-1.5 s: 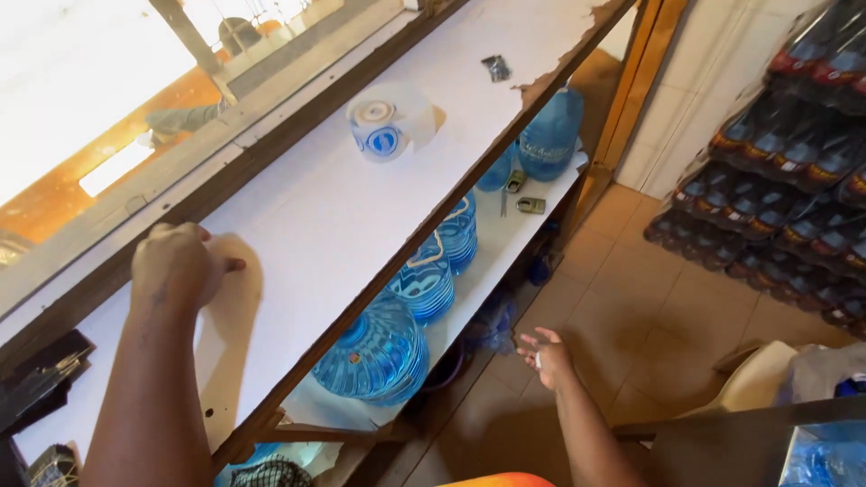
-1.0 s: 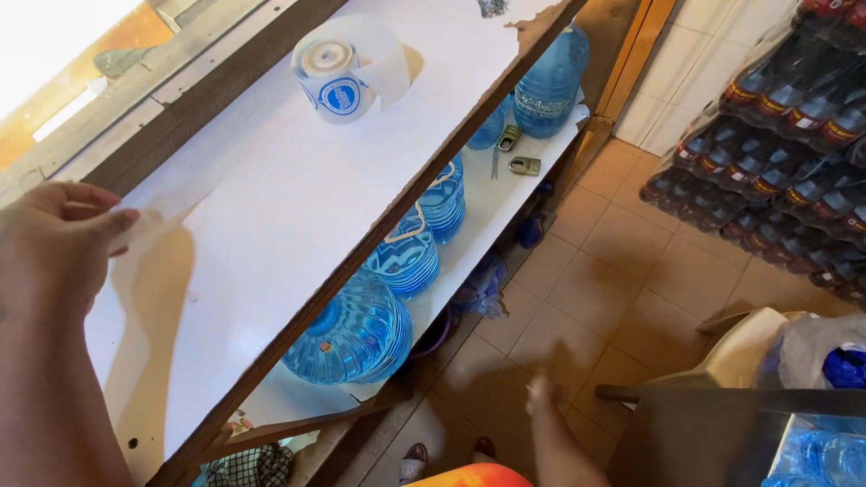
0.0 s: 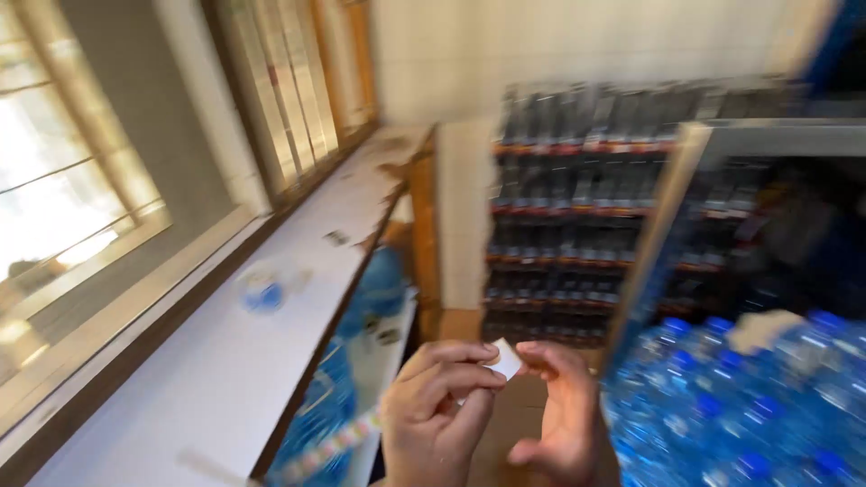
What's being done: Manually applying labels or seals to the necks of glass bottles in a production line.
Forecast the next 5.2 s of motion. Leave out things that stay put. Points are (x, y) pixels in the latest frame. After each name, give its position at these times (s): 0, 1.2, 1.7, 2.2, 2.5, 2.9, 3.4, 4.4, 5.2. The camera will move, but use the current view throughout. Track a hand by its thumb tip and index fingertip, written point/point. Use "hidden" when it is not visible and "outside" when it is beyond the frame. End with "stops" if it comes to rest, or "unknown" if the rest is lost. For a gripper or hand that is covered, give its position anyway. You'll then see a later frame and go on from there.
white strip of round stickers: (365, 425) hidden outside outside outside outside outside outside outside
right hand: (521, 464)/(537, 350) outside outside outside outside outside outside outside outside

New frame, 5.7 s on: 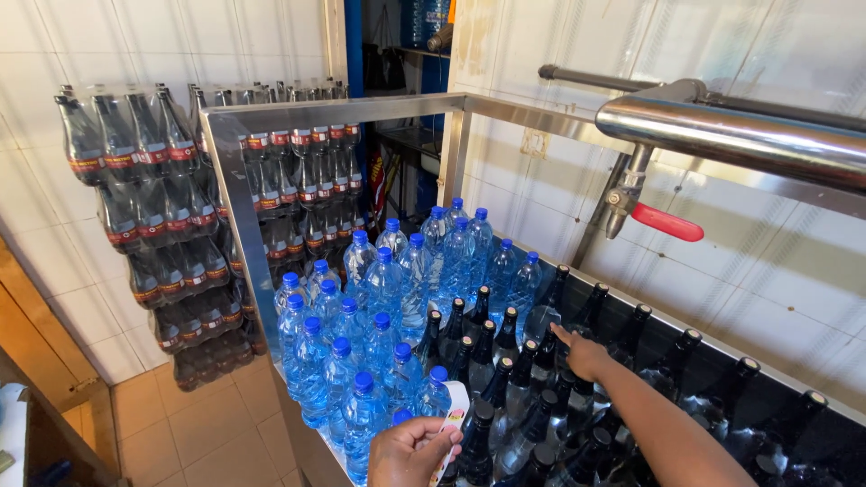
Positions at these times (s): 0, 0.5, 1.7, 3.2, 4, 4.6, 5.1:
white strip of round stickers: (453, 417) (465, 407) (471, 429) (501, 439) (495, 441) (493, 469) outside
left hand: (457, 431)/(457, 425) (466, 425)/(468, 425) (475, 436)/(474, 439) (497, 463)/(501, 446) (496, 464)/(497, 441) (499, 483)/(498, 480) outside
right hand: (574, 357)/(551, 321) (486, 425)/(481, 390) (556, 412)/(540, 382) (557, 378)/(544, 380) (584, 395)/(562, 368) outside/(500, 454) outside

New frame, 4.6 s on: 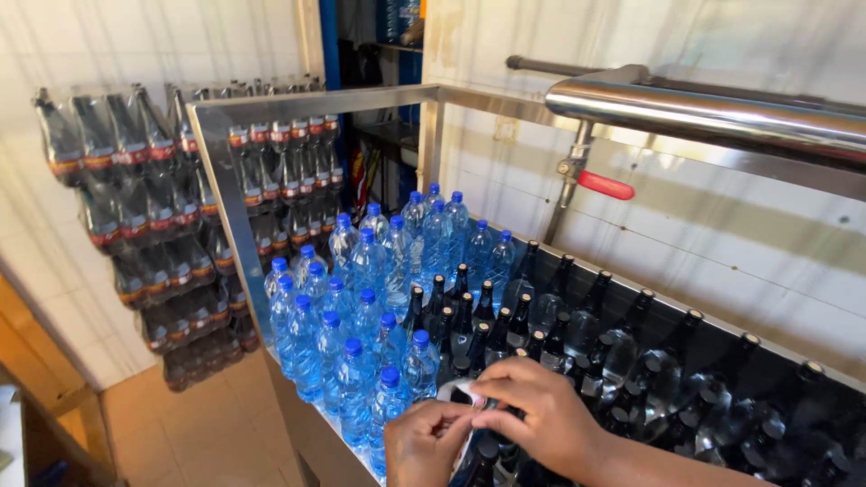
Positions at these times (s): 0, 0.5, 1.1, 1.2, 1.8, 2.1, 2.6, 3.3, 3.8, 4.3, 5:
white strip of round stickers: (467, 399) (460, 482) (488, 401) (483, 400) (477, 408) (461, 430) (511, 456) (502, 410) (509, 406) (526, 404) (529, 417)
left hand: (474, 413)/(473, 411) (473, 486)/outside (493, 423)/(487, 427) (490, 421)/(484, 426) (483, 422)/(475, 427) (469, 411)/(451, 427) (503, 461)/(514, 446) (506, 431)/(502, 415) (514, 429)/(510, 430) (528, 424)/(528, 422) (541, 440)/(534, 442)
right hand: (477, 413)/(471, 384) (474, 477)/(446, 469) (575, 337)/(559, 311) (576, 340)/(561, 307) (589, 351)/(561, 313) (532, 332)/(536, 314) (517, 448)/(498, 441) (584, 395)/(559, 365) (591, 408)/(561, 374) (548, 427)/(542, 398) (583, 350)/(575, 348)

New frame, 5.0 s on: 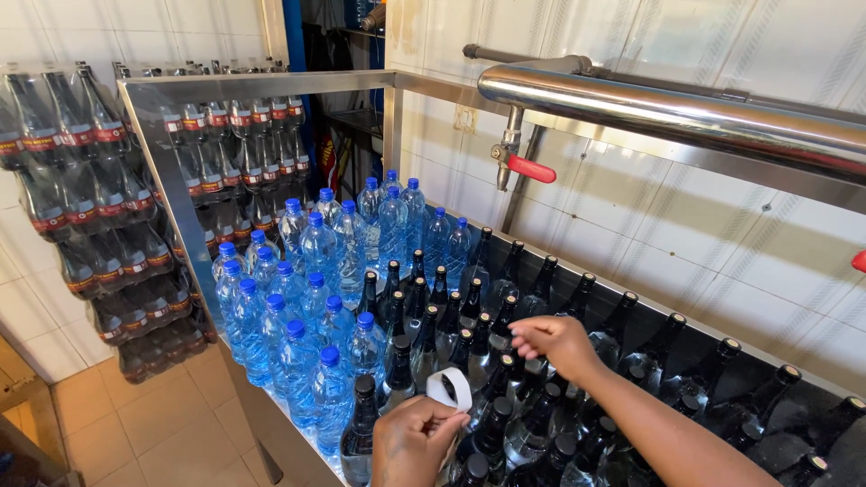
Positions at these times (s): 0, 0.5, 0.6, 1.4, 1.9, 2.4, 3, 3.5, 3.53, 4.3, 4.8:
white strip of round stickers: (456, 395) (453, 392) (454, 394) (449, 433) (463, 397) (452, 388) (459, 394) (485, 415) (487, 416) (484, 400) (487, 400)
left hand: (466, 416)/(459, 418) (462, 411)/(454, 418) (463, 411)/(455, 417) (467, 407)/(465, 401) (457, 409)/(463, 396) (448, 404)/(452, 397) (463, 408)/(461, 411) (487, 416)/(489, 417) stops
right hand: (516, 331)/(510, 330) (535, 357)/(521, 330) (534, 356)/(521, 330) (461, 411)/(457, 386) (508, 340)/(495, 343) (562, 335)/(545, 309) (559, 333)/(567, 317) (486, 420)/(477, 406) (490, 420)/(479, 408) (564, 388)/(558, 382) (559, 409)/(550, 382)

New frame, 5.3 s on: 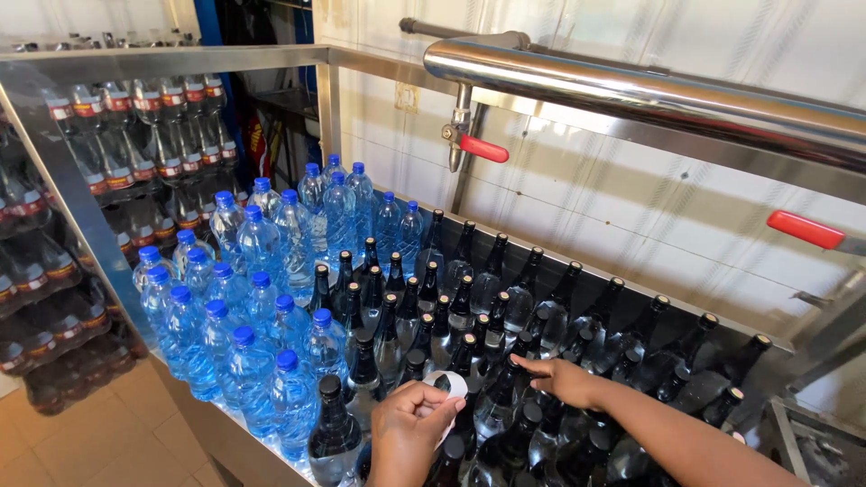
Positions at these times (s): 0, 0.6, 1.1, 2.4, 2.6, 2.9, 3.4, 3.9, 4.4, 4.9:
white strip of round stickers: (452, 387) outside outside (536, 471) (523, 444) (525, 456) (503, 445) (498, 454) (504, 448) (528, 450)
left hand: (459, 400)/(455, 408) outside outside (541, 466)/(557, 459) (519, 446)/(531, 427) (525, 445)/(531, 440) (509, 426)/(515, 426) (500, 420)/(509, 426) (508, 423)/(512, 428) (529, 431)/(528, 422)
right hand: (530, 382)/(510, 355) outside outside (553, 456)/(538, 452) (547, 427)/(524, 421) (537, 441)/(521, 436) (533, 359)/(521, 352) (537, 362)/(516, 336) (542, 363)/(520, 337) (535, 429)/(520, 412)

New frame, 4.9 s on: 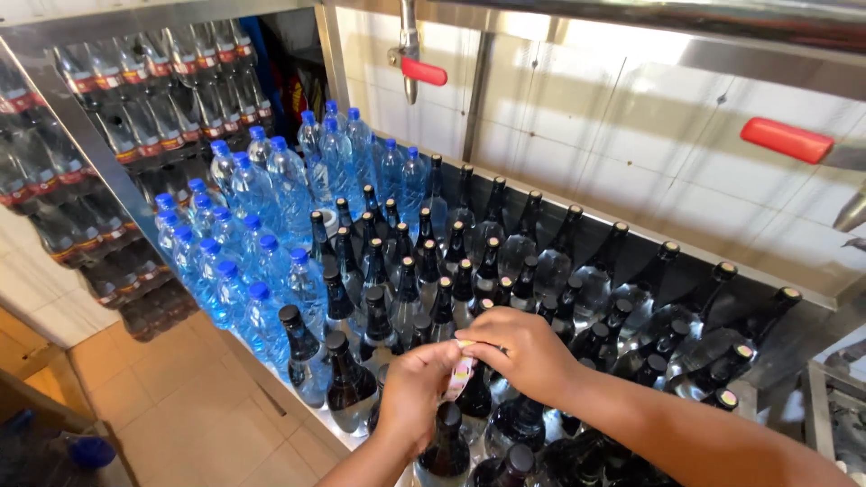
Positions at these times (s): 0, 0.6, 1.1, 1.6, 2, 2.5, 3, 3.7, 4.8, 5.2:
white strip of round stickers: (460, 368) (469, 352) (454, 346) (452, 342) (450, 346) (450, 340) (484, 361) (473, 353) (474, 367) (464, 384)
left hand: (462, 351)/(469, 345) (459, 356)/(472, 349) (456, 352)/(466, 356) (457, 351)/(460, 371) (454, 359)/(455, 380) (455, 360)/(456, 366) (493, 378)/(487, 369) (485, 371)/(481, 374) (476, 377)/(484, 360) (472, 372)/(476, 358)
right hand: (466, 348)/(456, 333) (474, 363)/(458, 337) (546, 283)/(529, 254) (564, 292)/(527, 255) (562, 292)/(527, 256) (474, 351)/(465, 331) (511, 346)/(497, 352) (550, 355)/(526, 329) (494, 365)/(477, 363) (557, 315)/(543, 294)

